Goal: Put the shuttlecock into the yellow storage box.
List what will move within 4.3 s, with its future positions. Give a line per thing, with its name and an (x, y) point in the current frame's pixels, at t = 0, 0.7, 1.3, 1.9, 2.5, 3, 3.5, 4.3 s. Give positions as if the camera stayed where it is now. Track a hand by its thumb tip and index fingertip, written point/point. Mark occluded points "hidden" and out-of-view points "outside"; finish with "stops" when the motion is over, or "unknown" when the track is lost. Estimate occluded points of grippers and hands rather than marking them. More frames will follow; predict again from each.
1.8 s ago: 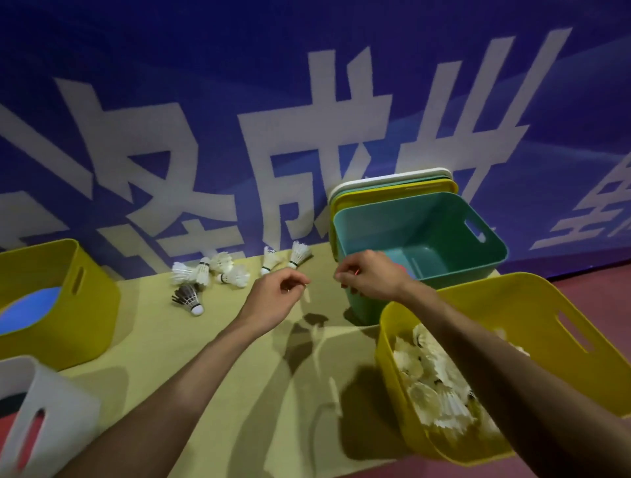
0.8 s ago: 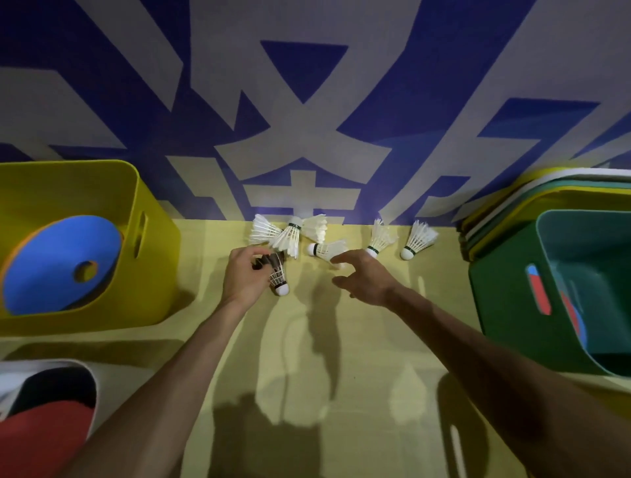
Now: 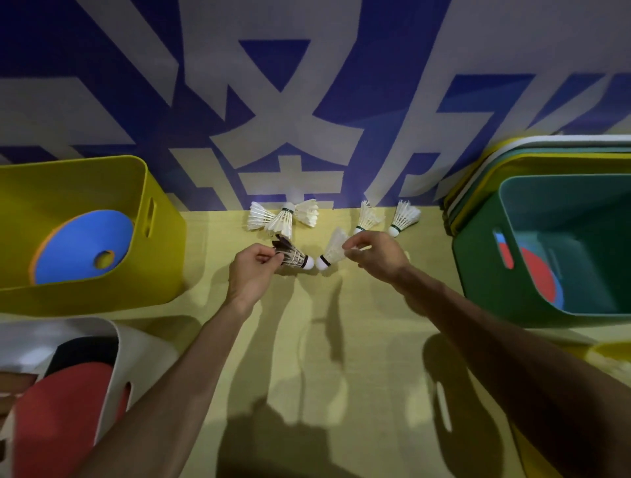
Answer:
black-feathered shuttlecock: (293, 255) (453, 273) (628, 385) (569, 399) stops
white shuttlecock: (333, 250) (557, 293) outside outside hidden hidden hidden hidden
left hand: (281, 255)/(278, 254) (499, 320)/(502, 320) outside outside (426, 256)/(448, 253) (372, 225)/(382, 219) (366, 225)/(377, 204) (376, 226)/(370, 224)
right hand: (346, 250)/(343, 249) (613, 292)/(604, 285) outside outside (491, 255)/(481, 246) (411, 239)/(408, 227) (400, 220)/(399, 217) (412, 216)/(408, 214)

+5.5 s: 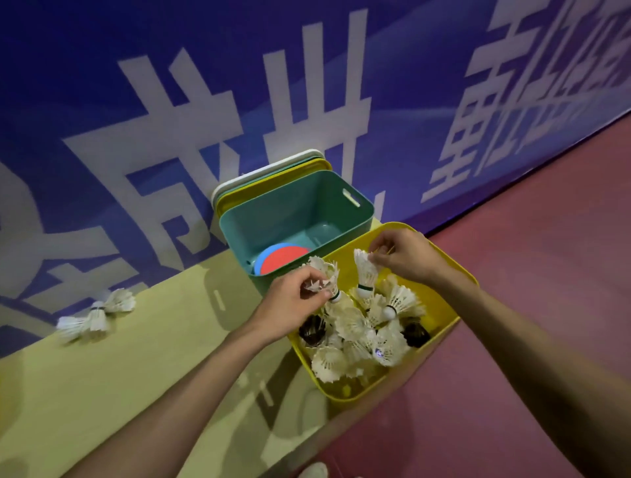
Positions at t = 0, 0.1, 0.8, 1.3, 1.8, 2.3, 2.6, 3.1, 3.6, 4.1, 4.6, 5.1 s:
white shuttlecock: (96, 318) (96, 318) (96, 318) (96, 318) (96, 318) (96, 318) (95, 321) (97, 307) (188, 282) (330, 302) (344, 301) hidden
white shuttlecock: (119, 302) (119, 302) (119, 302) (119, 302) (119, 302) (119, 302) (126, 305) (139, 290) (241, 257) (380, 287) (374, 296) hidden
left hand: (331, 291)/(330, 281) (340, 297)/(343, 279) (239, 276)/(249, 267) (117, 297)/(124, 286) (77, 331)/(79, 315) (83, 329)/(88, 319) (71, 329)/(75, 323) (70, 307)/(65, 296) (156, 278)/(147, 253) (314, 293)/(323, 276) (330, 286)/(333, 252) (231, 282)/(239, 275)
right hand: (368, 255)/(370, 255) (378, 260)/(378, 258) (278, 245)/(276, 244) (153, 271)/(152, 271) (109, 311)/(111, 307) (97, 320)/(101, 307) (109, 310)/(114, 301) (125, 278)/(119, 276) (236, 243)/(233, 229) (384, 262)/(375, 261) (382, 262)/(368, 260) (273, 261)/(264, 260)

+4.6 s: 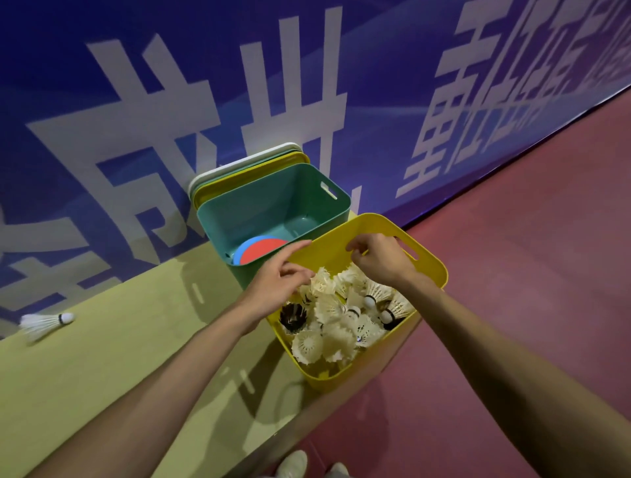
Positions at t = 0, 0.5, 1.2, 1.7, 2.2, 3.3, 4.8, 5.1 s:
white shuttlecock: (45, 324) (45, 324) (45, 324) (48, 323) (72, 324) (240, 267) hidden hidden
left hand: (310, 272)/(312, 239) (211, 270)/(220, 264) (39, 321)/(46, 310) (30, 327)/(17, 320) (51, 329)/(48, 332) (193, 260)/(193, 245) (134, 248)/(140, 238) (157, 234)/(163, 225)
right hand: (359, 249)/(346, 248) (253, 250)/(244, 249) (96, 286)/(95, 287) (89, 310)/(86, 312) (95, 305)/(92, 305) (235, 250)/(240, 252) (225, 241)/(224, 235) (238, 218)/(237, 215)

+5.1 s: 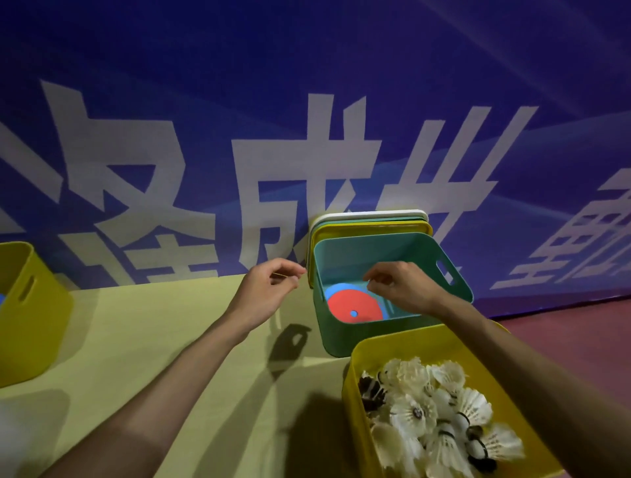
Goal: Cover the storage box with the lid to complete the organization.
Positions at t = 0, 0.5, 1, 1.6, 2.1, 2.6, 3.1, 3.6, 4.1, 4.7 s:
yellow box lid: hidden hidden hidden (364, 219) (368, 205) (330, 180) (167, 183) outside outside outside
left hand: (298, 275)/(306, 269) (327, 241)/(336, 236) (332, 236)/(339, 233) (329, 236)/(336, 233) (321, 200)/(319, 199) (276, 154)/(267, 169) (19, 210)/(28, 209) outside outside outside
right hand: (367, 282)/(364, 276) (373, 223)/(368, 212) (360, 209)/(362, 219) (353, 213)/(355, 216) (362, 184)/(360, 185) (333, 151)/(335, 160) (223, 188)/(229, 185) (45, 245)/(120, 238) outside/(28, 237) outside/(12, 258)

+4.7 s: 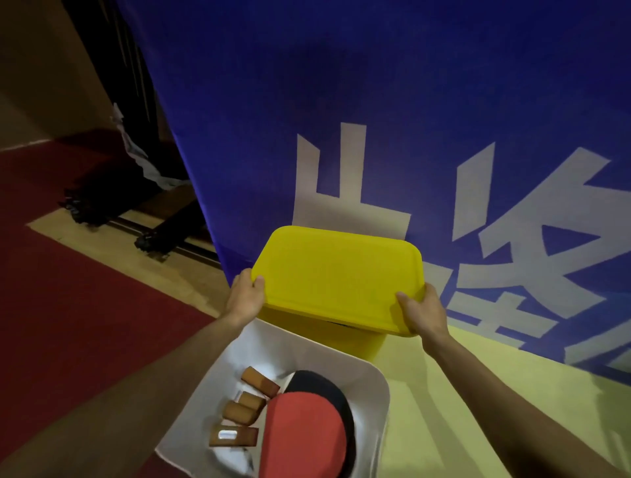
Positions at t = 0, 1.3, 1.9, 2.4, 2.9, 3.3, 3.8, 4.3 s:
yellow box lid: (338, 277) (351, 294) (355, 297) (355, 291) (319, 264) stops
left hand: (259, 274)/(256, 272) (258, 276)/(258, 278) (260, 276)/(260, 275) (274, 283)/(279, 259) (395, 312)/(407, 302) outside outside outside
right hand: (401, 289)/(419, 281) (378, 298)/(396, 296) (379, 297)/(399, 298) (379, 303)/(400, 299) (462, 350)/(456, 335) outside outside outside

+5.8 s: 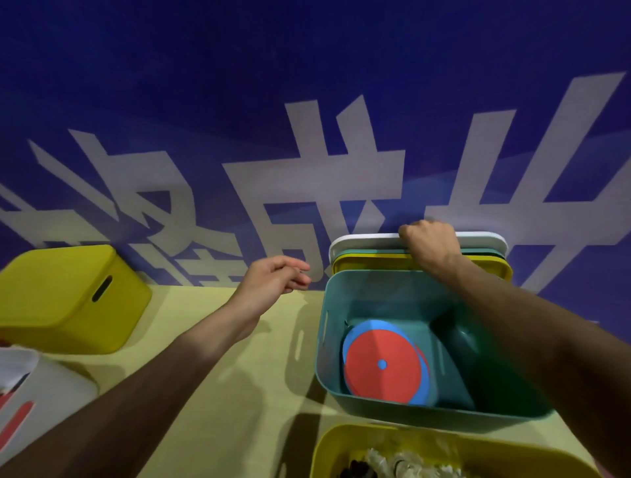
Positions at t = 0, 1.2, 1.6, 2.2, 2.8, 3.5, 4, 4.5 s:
white box lid: (418, 240) outside outside outside outside outside outside outside
left hand: (293, 270)/(310, 270) outside outside outside outside outside outside outside
right hand: (410, 239)/(408, 233) (53, 357)/(58, 345) (43, 347)/(85, 321) (49, 315)/(95, 311) outside/(16, 363) outside outside/(10, 424) outside

